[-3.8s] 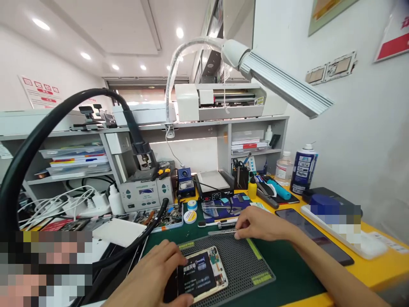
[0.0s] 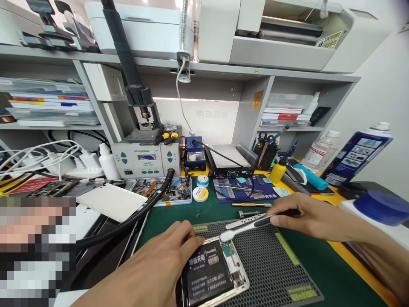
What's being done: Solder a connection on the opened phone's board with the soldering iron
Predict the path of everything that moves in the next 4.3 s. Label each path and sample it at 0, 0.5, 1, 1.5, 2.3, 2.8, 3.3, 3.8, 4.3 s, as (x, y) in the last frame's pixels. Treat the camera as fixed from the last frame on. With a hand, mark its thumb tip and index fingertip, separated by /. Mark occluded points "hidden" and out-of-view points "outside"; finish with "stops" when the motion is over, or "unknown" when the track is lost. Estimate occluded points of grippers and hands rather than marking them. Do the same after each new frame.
white and black toothbrush: (256, 225) (251, 219) (254, 228) (256, 238) (253, 228) (255, 227) (254, 227) (244, 231) (244, 231)
opened phone with black battery: (208, 273) (208, 273) (207, 274) (207, 274) (207, 274) (208, 272) (207, 271) (208, 268) (208, 264)
left hand: (185, 299)/(206, 252) outside/(206, 246) (186, 305)/(207, 251) outside/(207, 249) outside/(206, 245) outside/(207, 250) (190, 260)/(203, 244) unknown

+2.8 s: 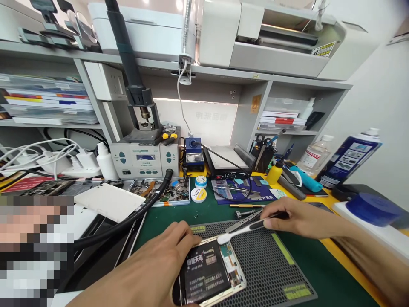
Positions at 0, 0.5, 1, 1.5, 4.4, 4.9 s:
white and black toothbrush: (252, 227) (253, 226) (244, 230) (241, 231) stops
perforated metal tweezers: (243, 222) (243, 222) (243, 222) (241, 221) (230, 188) (230, 188)
small metal screwdriver: (247, 213) (247, 213) (247, 213) (247, 213) (239, 206) (230, 208)
left hand: outside/(205, 250) (188, 260)/(201, 244) unknown
right hand: (265, 227)/(265, 231) (267, 225)/(275, 232) (256, 232)/(256, 229) (259, 218)/(260, 222) (249, 206)/(250, 205) (242, 208)/(240, 209)

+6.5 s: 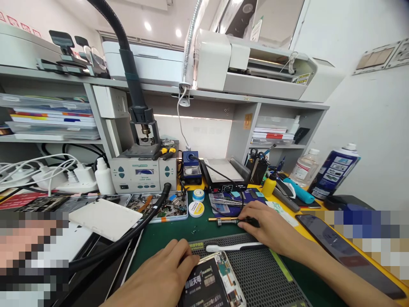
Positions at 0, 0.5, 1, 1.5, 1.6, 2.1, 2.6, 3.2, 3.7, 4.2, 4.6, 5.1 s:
white and black toothbrush: (236, 246) (236, 246) (236, 246) (236, 246) (236, 246) (236, 246) (245, 250) (249, 244) (255, 242) stops
perforated metal tweezers: (226, 201) (226, 201) (226, 201) (226, 201) (226, 201) (226, 201) (226, 201) (226, 201) (226, 201) (230, 203) (233, 201) (281, 183)
small metal screwdriver: (229, 222) (227, 222) (221, 222) (220, 220) (224, 218) (225, 220) (232, 228) stops
left hand: (197, 294)/(203, 261) outside/(206, 262) outside/(203, 263) unknown
right hand: (241, 222)/(238, 222) (239, 220)/(239, 223) (232, 222)/(233, 224) (233, 221)/(236, 224) (235, 220)/(239, 223) (237, 221)/(234, 222) (256, 248)/(253, 243) (263, 239)/(263, 239) (243, 204)/(241, 198) (238, 205)/(237, 199) (241, 207)/(244, 207) (266, 187)/(267, 192)

